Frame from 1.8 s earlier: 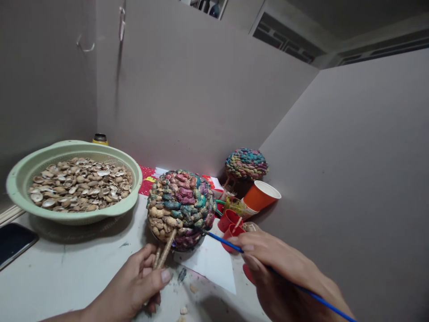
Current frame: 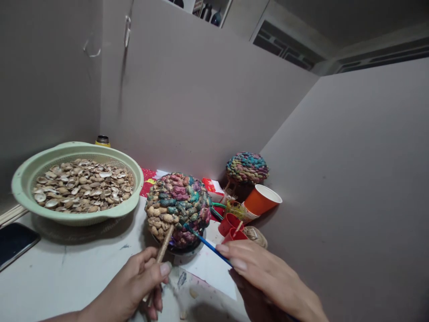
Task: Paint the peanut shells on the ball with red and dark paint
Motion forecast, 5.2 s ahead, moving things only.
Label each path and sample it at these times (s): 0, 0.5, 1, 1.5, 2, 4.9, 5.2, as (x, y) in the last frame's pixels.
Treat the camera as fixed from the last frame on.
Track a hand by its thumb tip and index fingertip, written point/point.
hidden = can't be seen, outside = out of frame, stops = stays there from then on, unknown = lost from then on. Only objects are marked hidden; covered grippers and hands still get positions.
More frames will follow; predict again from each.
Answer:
painted peanut shell ball with stick legs: (178, 211) (179, 212) (179, 212) (181, 212) (181, 213) (187, 216) (187, 216)
blue paintbrush: (240, 270) (238, 272) (235, 275) (232, 280) (240, 279) (272, 271) (264, 272)
left hand: (170, 261)/(167, 275) (170, 258)/(168, 275) (171, 262)/(167, 277) (171, 264)/(168, 275) (172, 266)/(171, 268) (175, 270)/(170, 268) (174, 270)/(170, 266)
right hand: (240, 265)/(229, 263) (233, 265)/(218, 262) (233, 272)/(217, 266) (237, 291)/(217, 271) (241, 278)/(223, 268) (260, 256)/(251, 250) (254, 260)/(243, 253)

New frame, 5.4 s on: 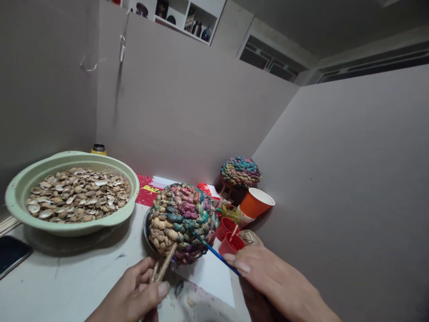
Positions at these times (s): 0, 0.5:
blue paintbrush: (248, 282) (247, 291)
right hand: (243, 274)/(232, 264) (247, 294)/(231, 279)

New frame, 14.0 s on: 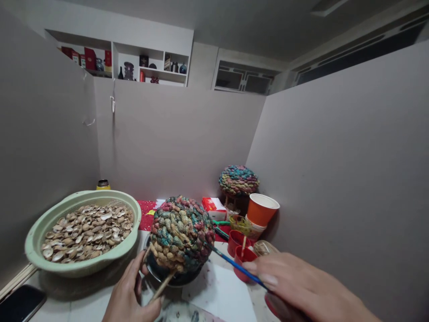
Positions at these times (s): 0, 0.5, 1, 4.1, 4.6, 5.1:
painted peanut shell ball with stick legs: (182, 236) (183, 238) (183, 240) (187, 243) stops
blue paintbrush: (263, 284) (310, 241) (363, 288) hidden (258, 245) (250, 272)
right hand: (261, 286)/(244, 282) (290, 235)/(286, 241) (337, 278)/(332, 285) unknown

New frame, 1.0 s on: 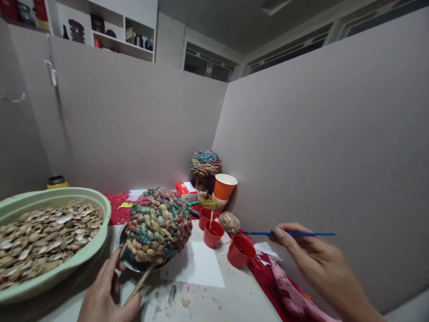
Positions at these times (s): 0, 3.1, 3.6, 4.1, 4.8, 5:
blue paintbrush: (287, 233) hidden (222, 220) (217, 244) (222, 252) (222, 250)
left hand: (131, 283)/(120, 250) (127, 292)/(122, 252) (130, 295)/(124, 253) stops

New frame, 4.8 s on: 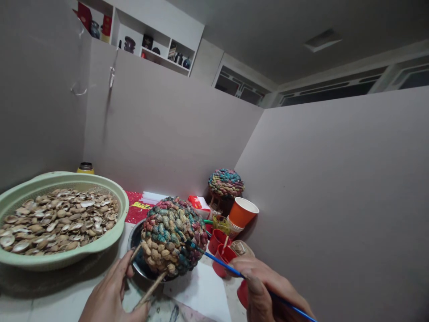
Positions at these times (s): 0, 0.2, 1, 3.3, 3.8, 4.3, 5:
blue paintbrush: (253, 283) (252, 280) (239, 282) (226, 280) (226, 279) (227, 279) (250, 286)
right hand: (247, 276)/(241, 278) (249, 277)/(244, 272) (235, 282)/(224, 277) (231, 294)/(217, 281) (230, 291)/(216, 282) (233, 291)/(214, 279) (250, 281)/(233, 278)

